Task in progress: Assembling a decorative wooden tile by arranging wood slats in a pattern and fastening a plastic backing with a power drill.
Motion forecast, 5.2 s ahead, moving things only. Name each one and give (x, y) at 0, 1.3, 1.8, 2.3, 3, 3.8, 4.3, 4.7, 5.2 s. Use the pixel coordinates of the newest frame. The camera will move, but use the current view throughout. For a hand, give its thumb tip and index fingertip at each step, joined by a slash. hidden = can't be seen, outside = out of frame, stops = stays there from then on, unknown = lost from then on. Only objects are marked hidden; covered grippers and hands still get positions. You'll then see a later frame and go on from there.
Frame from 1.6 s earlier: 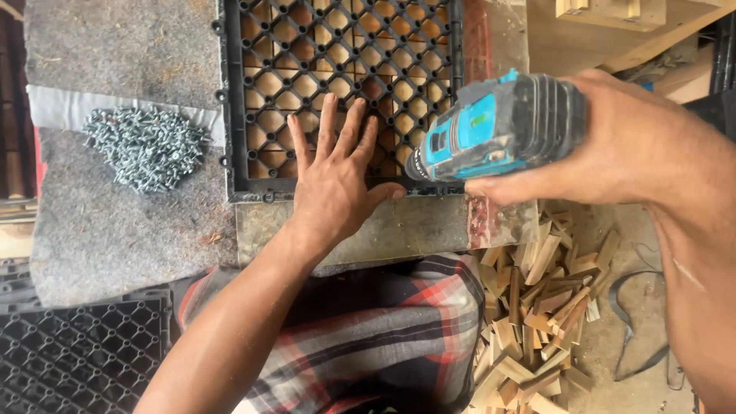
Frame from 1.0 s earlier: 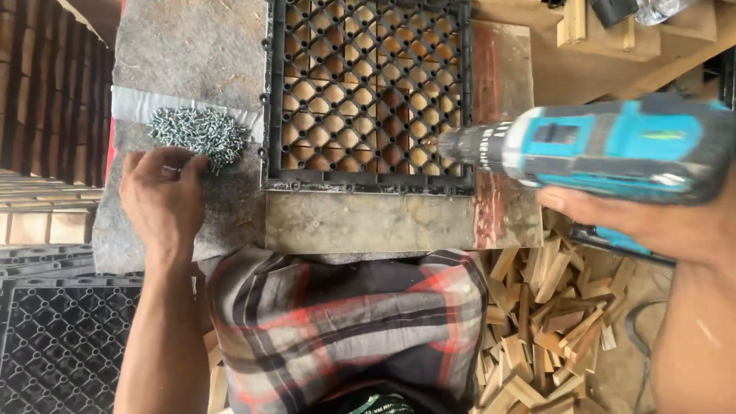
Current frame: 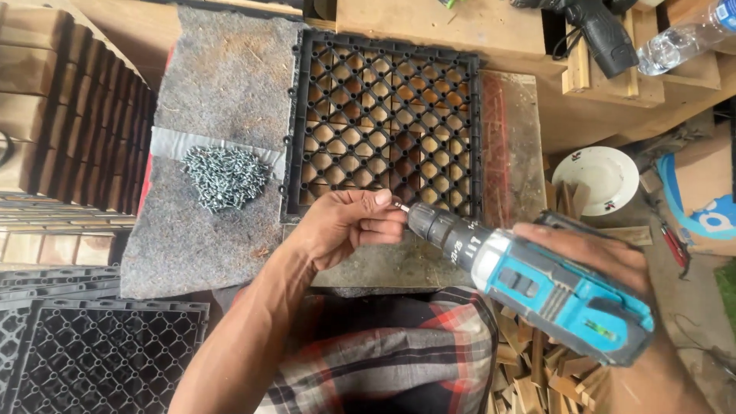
teal cordless drill: (541, 282) (464, 163) (529, 171) (567, 227) (558, 255) (695, 183) (645, 54) (611, 25) (578, 15)
small silver screw: hidden hidden hidden (397, 160) (410, 181) (544, 116) (506, 48) (489, 48) (479, 59)
left hand: (386, 194)/(396, 201) (237, 184)/(202, 166) (223, 156)/(219, 156) (386, 155)/(400, 162) (402, 173)/(416, 184) (490, 136)/(450, 73) (492, 124)/(438, 62) (485, 116)/(445, 54) (485, 117)/(446, 54)
right hand: (538, 309)/(542, 233) (462, 222)/(456, 193) (490, 228)/(496, 178) (515, 254)/(534, 228) (527, 288)/(543, 205) (643, 192)/(658, 191) (597, 79)/(616, 66) (569, 57)/(588, 36) (540, 52)/(556, 41)

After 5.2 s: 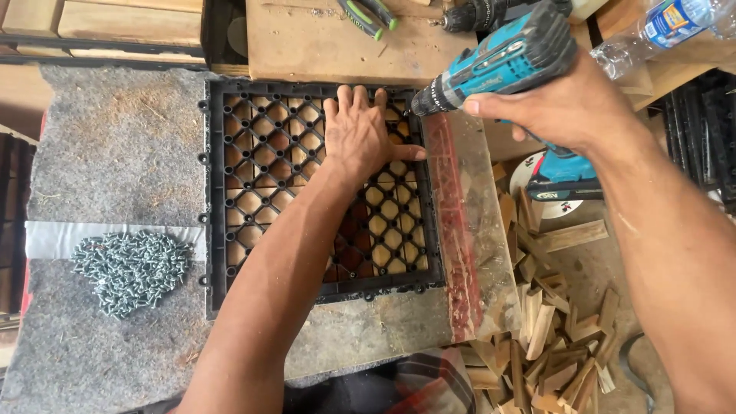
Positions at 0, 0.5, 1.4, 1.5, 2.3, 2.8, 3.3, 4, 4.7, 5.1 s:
teal cordless drill: (504, 63) (483, 43) (558, 92) (530, 112) (431, 157) (477, 72) (420, 18) outside (409, 38) (371, 125)
small silver screw: hidden hidden hidden hidden (302, 135) (321, 103) (320, 94) hidden hidden hidden
left hand: (427, 156)/(378, 90) (429, 157)/(376, 90) (307, 111)/(315, 86) (308, 113)/(311, 97) (292, 127)/(311, 117) (300, 103)/(297, 100) (351, 130)/(293, 79) (350, 130)/(293, 80) (160, 240)/(122, 222) (100, 240)/(106, 234)
right hand: (470, 104)/(484, 89) (462, 85)/(496, 85) (504, 120)/(525, 107) (474, 148)/(493, 123) (411, 207)/(404, 147) (434, 116)/(450, 86) (389, 66)/(395, 48) (365, 44)/(391, 54) (380, 84)/(394, 57) (337, 174)/(350, 146)

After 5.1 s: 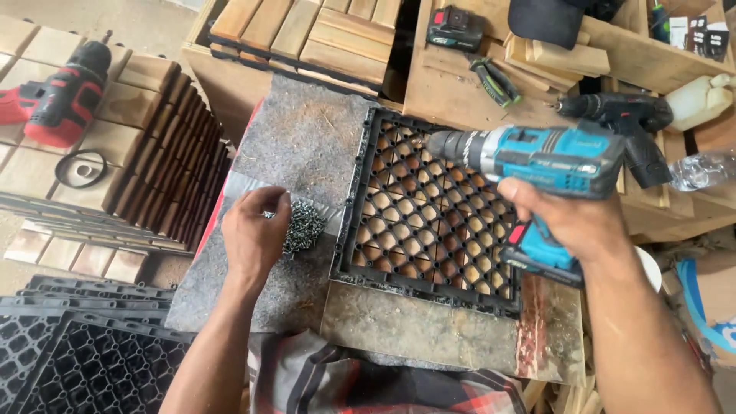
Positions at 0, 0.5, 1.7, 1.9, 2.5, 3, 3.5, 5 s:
teal cordless drill: (541, 159) (502, 216) (482, 66) (468, 69) (438, 48) (463, 100) (527, 213) (537, 260)
small silver screw: hidden (359, 186) (392, 116) (388, 121) hidden hidden hidden hidden
left hand: (285, 198)/(286, 195) (332, 193)/(339, 187) (386, 155)/(360, 133) (385, 155)/(360, 134) (386, 155)/(359, 134) (348, 151)/(346, 132) (399, 165)/(394, 145) (417, 175)/(421, 160)
right hand: (503, 186)/(517, 170) (470, 253)/(485, 249) (454, 103)/(461, 95) (442, 98)/(446, 93) (422, 88)/(430, 84) (428, 132)/(445, 90) (483, 231)/(498, 212) (496, 279)/(513, 262)

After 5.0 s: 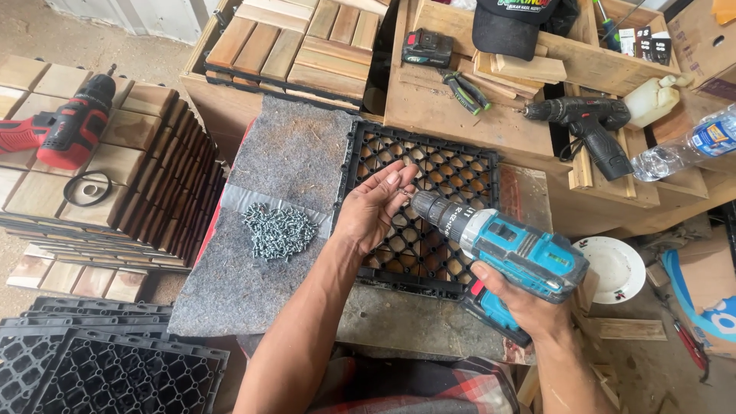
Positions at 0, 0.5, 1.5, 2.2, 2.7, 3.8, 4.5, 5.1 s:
teal cordless drill: (512, 247) (547, 180) (482, 88) (495, 132) (491, 140) (457, 88) (483, 114) (496, 232)
small silver screw: (401, 191) (435, 163) (410, 132) (403, 167) (408, 170) hidden hidden hidden
left hand: (399, 177)/(402, 165) (409, 171)/(397, 163) (436, 193)/(395, 152) (411, 173)/(404, 167) (419, 180)/(404, 163) (391, 178)/(376, 153) (265, 207)/(264, 209) (359, 172)/(368, 184)
right hand: (476, 268)/(491, 251) (508, 201)/(522, 185) (456, 116)/(468, 114) (472, 162)/(482, 154) (472, 180)/(471, 143) (452, 111)/(474, 121) (457, 147)/(467, 108) (470, 256)/(469, 247)

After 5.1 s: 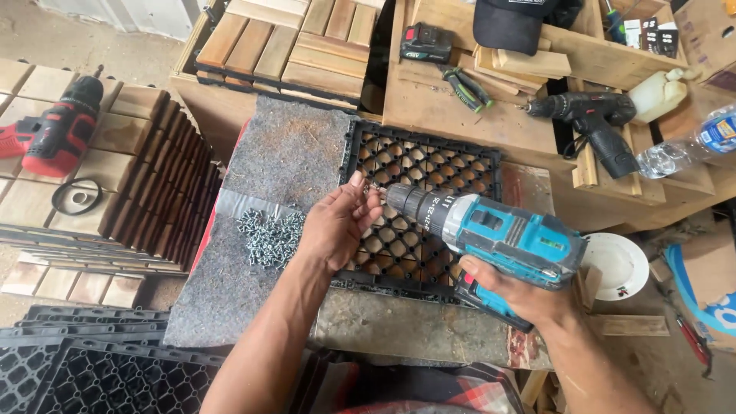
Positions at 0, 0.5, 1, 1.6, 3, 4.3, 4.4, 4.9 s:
teal cordless drill: (500, 236) (495, 252) (482, 133) (452, 87) (472, 217) (408, 137) (404, 131) (386, 124)
small silver screw: (373, 187) (377, 186) (394, 139) hidden hidden hidden hidden hidden
small silver screw: hidden hidden hidden hidden (366, 182) (342, 181) hidden hidden
left hand: (358, 174)/(366, 187) (366, 174)/(375, 187) (400, 193)/(397, 197) (400, 201)/(401, 193) (355, 173)/(366, 183) (407, 242)/(410, 235) (407, 243)/(410, 235) (399, 238)/(405, 232)
right hand: (474, 261)/(472, 251) (464, 278)/(478, 225) (458, 171)/(470, 150) (452, 134)/(447, 122) (445, 238)/(456, 222) (418, 179)/(414, 168) (413, 177)/(403, 149) (403, 167)/(398, 161)

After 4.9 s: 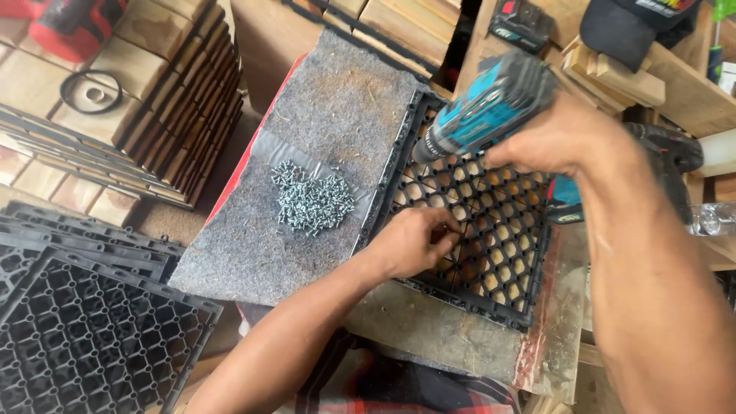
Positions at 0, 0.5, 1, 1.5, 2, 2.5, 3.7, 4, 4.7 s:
teal cordless drill: (489, 109) (579, 266) (634, 327) (610, 347) (553, 308) (545, 306) (532, 214) (509, 189) (478, 194)
small silver screw: hidden hidden hidden hidden (439, 213) (422, 209) (413, 220) (408, 218) hidden
left hand: (451, 235)/(457, 230) (404, 184)/(371, 183) (411, 187)/(383, 198) (440, 219)/(441, 188) (432, 195)/(429, 198) (426, 187)/(420, 198) (401, 232)/(386, 209) (400, 230)/(383, 208) (313, 198)/(306, 191)
right hand: (492, 164)/(486, 155) (545, 295)/(563, 255) (595, 343)/(622, 324) (563, 355)/(582, 332) (511, 314)/(523, 304) (503, 314)/(518, 294) (511, 260)/(515, 226) (503, 245)/(490, 186) (490, 248)/(474, 216)

